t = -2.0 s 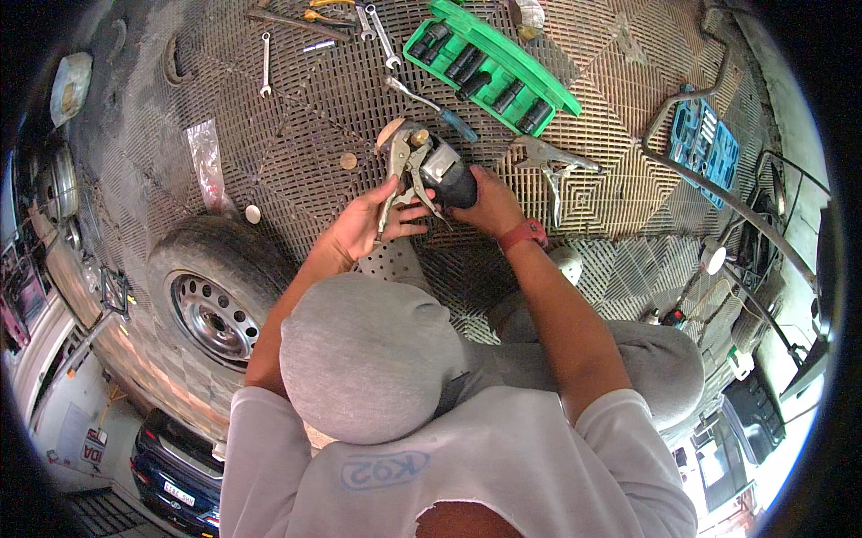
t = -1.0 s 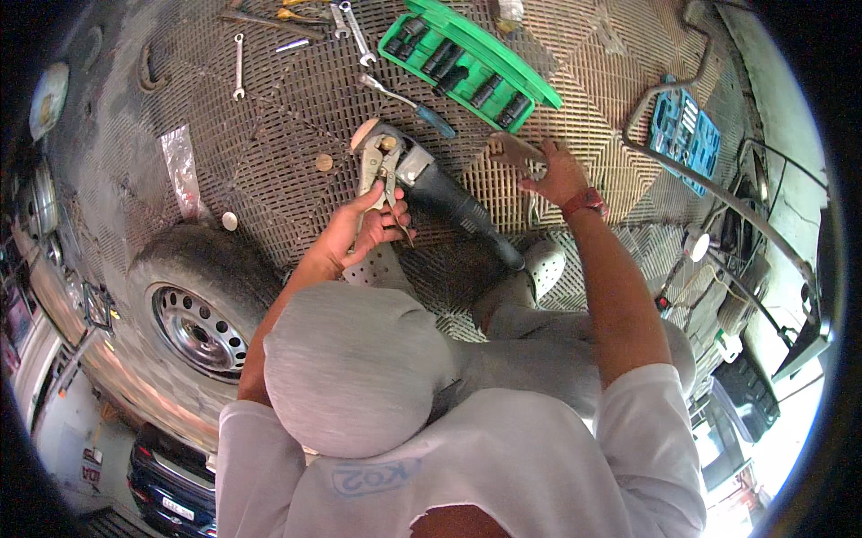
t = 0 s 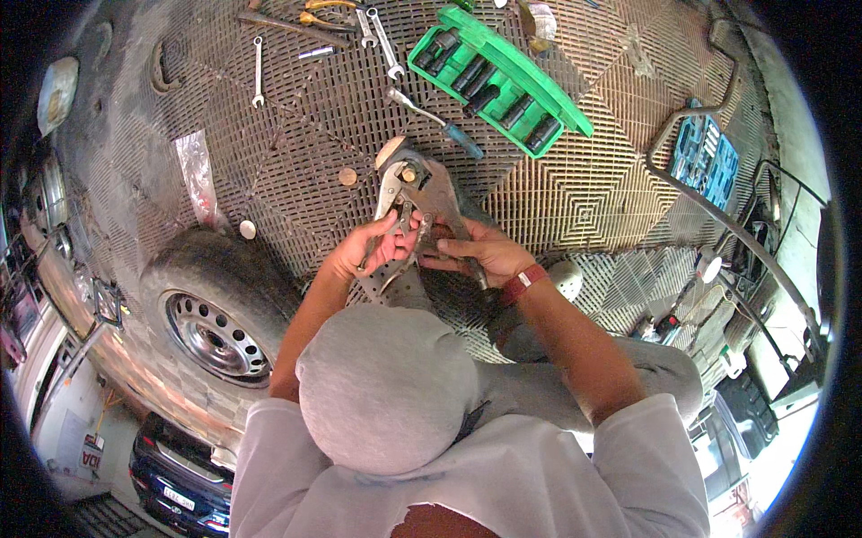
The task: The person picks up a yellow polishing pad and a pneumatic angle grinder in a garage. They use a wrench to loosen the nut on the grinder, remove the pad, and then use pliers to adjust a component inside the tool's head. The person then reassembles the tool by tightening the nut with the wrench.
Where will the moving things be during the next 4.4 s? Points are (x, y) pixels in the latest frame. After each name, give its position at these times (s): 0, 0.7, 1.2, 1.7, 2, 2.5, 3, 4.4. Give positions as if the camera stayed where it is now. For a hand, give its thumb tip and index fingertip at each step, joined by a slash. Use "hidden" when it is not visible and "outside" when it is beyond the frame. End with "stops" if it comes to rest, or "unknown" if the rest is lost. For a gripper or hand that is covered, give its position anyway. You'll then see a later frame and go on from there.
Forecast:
silver locking pliers: (392, 202) (389, 203) (396, 197) (396, 195) (399, 195) (401, 193) (398, 201) (411, 195)
dark rusty locking pliers: (438, 208) (422, 212) (428, 207) (435, 204) (438, 204) (445, 201) (444, 203) (504, 172)
left hand: (392, 209)/(416, 220) (380, 210)/(400, 228) (394, 206)/(402, 231) (393, 201)/(412, 229) (401, 197)/(422, 229) (407, 197)/(440, 210) (407, 207)/(435, 214) (436, 191)/(454, 206)
right hand: (441, 242)/(425, 221) (413, 233)/(399, 224) (416, 223)/(406, 223) (424, 220)/(415, 223) (431, 217)/(422, 225) (443, 211)/(428, 222) (445, 216)/(429, 227) (486, 197)/(483, 198)

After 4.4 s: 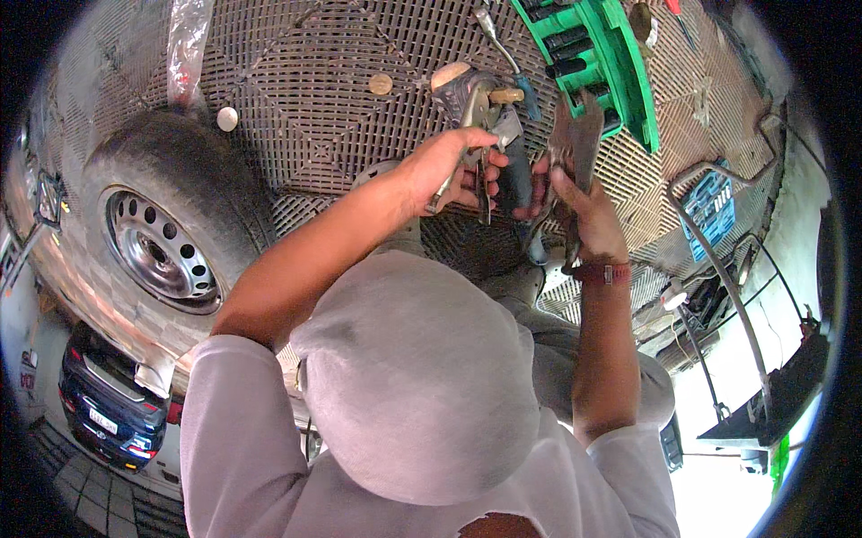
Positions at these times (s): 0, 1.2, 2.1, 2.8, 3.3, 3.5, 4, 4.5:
silver locking pliers: (474, 132) (510, 161) (489, 156) (479, 148) (391, 115) (334, 103) (369, 176) (369, 176)
dark rusty locking pliers: (576, 151) (547, 76) (531, 66) (522, 64) (538, 58) (560, 80) (586, 180) (589, 179)
left hand: (491, 138)/(501, 160) (479, 152)/(507, 159) (472, 167)/(503, 169) (466, 161)/(499, 167) (375, 152)/(387, 135) (333, 138)/(304, 116) (394, 71)/(374, 27) outside
right hand: (552, 168)/(538, 165) (527, 81)/(530, 59) (514, 76)/(533, 66) (513, 80)/(538, 54) (515, 96)/(542, 83) (537, 115)/(567, 106) (582, 202)/(603, 191) (579, 182)/(605, 178)

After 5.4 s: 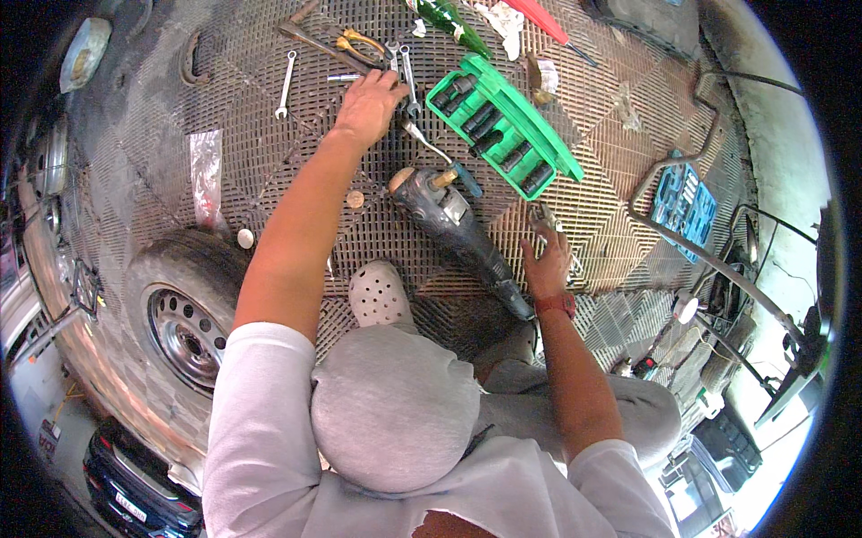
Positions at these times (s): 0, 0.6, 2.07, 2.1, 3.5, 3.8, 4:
short silver wrench: (393, 61) (396, 56) (416, 180) (416, 180) (406, 65) stops
medium silver combination wrench: (409, 78) (405, 79) (374, 93) stops
left hand: (385, 104)/(402, 91) (397, 91)/(415, 82) (401, 194)/(405, 188) (402, 192)/(404, 187) (370, 193)/(357, 172) (377, 141)/(368, 120) (380, 103)/(377, 81)
right hand: (526, 243)/(542, 230) (526, 243)/(542, 235) (530, 237)/(541, 232) (527, 234)/(538, 228) (540, 199)/(546, 184) (781, 360)/(793, 353) unknown

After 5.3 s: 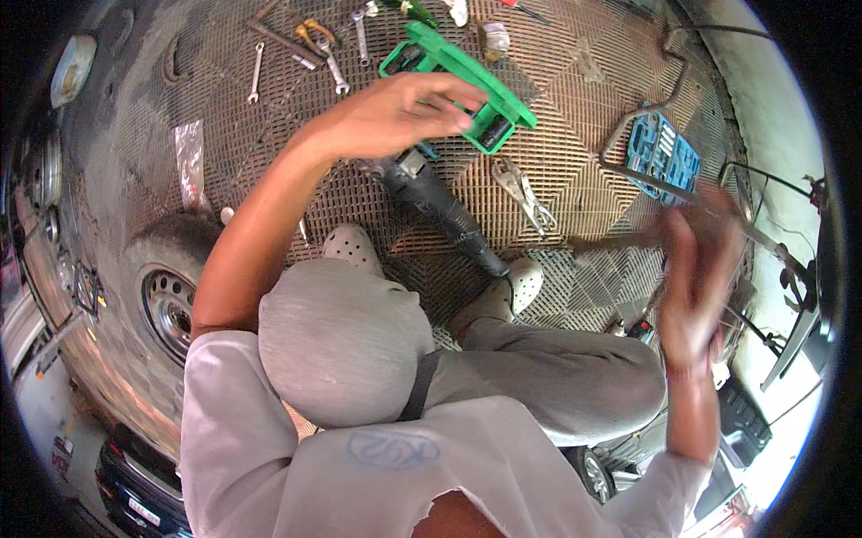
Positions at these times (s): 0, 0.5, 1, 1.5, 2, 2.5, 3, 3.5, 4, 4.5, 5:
large combination wrench: (633, 241) (291, 100) (320, 105) (341, 103) (320, 118) (283, 108) (294, 97) stops
left hand: (466, 120)/(478, 100) (304, 97)/(319, 89) (348, 110)/(340, 100) (371, 114)/(363, 106) (357, 121)/(347, 117) (296, 100)/(294, 96) (342, 148)/(349, 129) (436, 256)/(384, 186) (428, 495)/(415, 468) outside/(301, 516) outside
right hand: (687, 229)/(703, 193) (394, 106)/(411, 99) (420, 130)/(424, 132) (413, 132)/(417, 130) (410, 136)/(413, 131) (414, 137)/(414, 129) (430, 121)/(431, 110) (516, 154)/(509, 131) (666, 411)/(674, 384) (723, 414)/(735, 382) (654, 447)/(658, 435)

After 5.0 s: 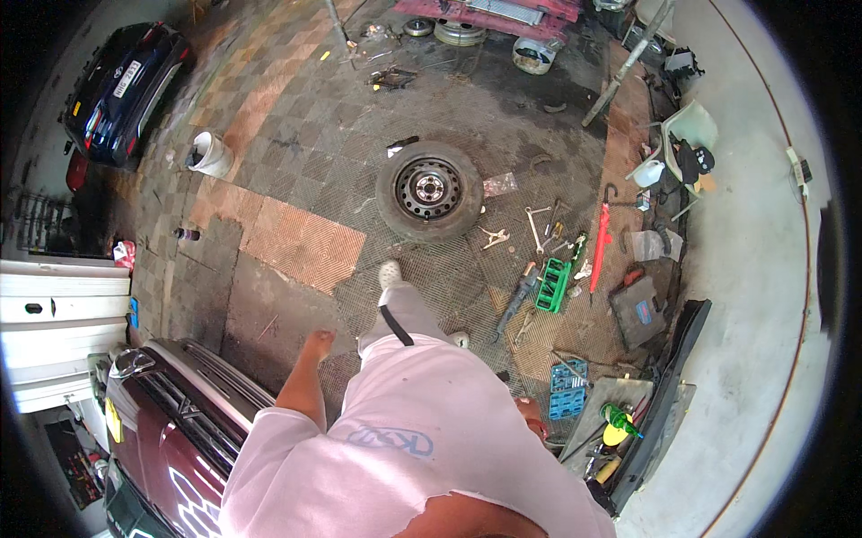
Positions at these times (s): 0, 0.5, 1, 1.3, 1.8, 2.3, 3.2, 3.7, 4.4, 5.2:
left hand: (335, 335)/(330, 333) (303, 300)/(305, 302) (253, 288)/(258, 292) (268, 289)/(273, 295) (224, 156)/(228, 161) (228, 149)/(231, 153) (229, 99)/(232, 102) (223, 88)/(225, 94) (190, 119)/(195, 124) (165, 136)/(168, 142)
right hand: (515, 397)/(515, 399) (515, 293)/(524, 292) (398, 193)/(410, 188) (402, 193)/(413, 194) (323, 65)/(333, 64) (326, 87)/(339, 88) (312, 39)/(321, 39) (265, 17)/(269, 15) (221, 45)/(221, 48) (174, 80)/(176, 85)

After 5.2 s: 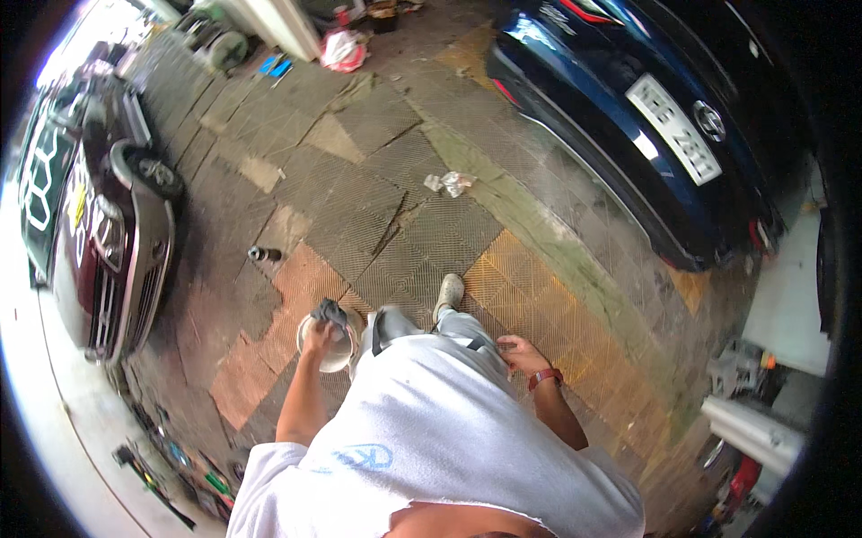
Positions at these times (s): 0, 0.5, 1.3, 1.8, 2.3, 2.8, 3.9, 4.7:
long silver combination wrench: hidden (306, 78) (306, 78) (306, 78) (306, 78) (306, 78) (307, 79) (320, 98)
left hand: (333, 320)/(329, 317) (359, 326)/(358, 332) (238, 149)/(242, 159) (263, 103)/(265, 112) (289, 86)/(289, 90) (278, 88)/(277, 92) stops
right hand: (501, 355)/(499, 341) (506, 286)/(501, 283) (402, 111)/(411, 108) (371, 69)/(378, 70) (310, 77)/(312, 76) (316, 88)/(315, 88) (304, 81)/(303, 79) (317, 99)/(318, 101)

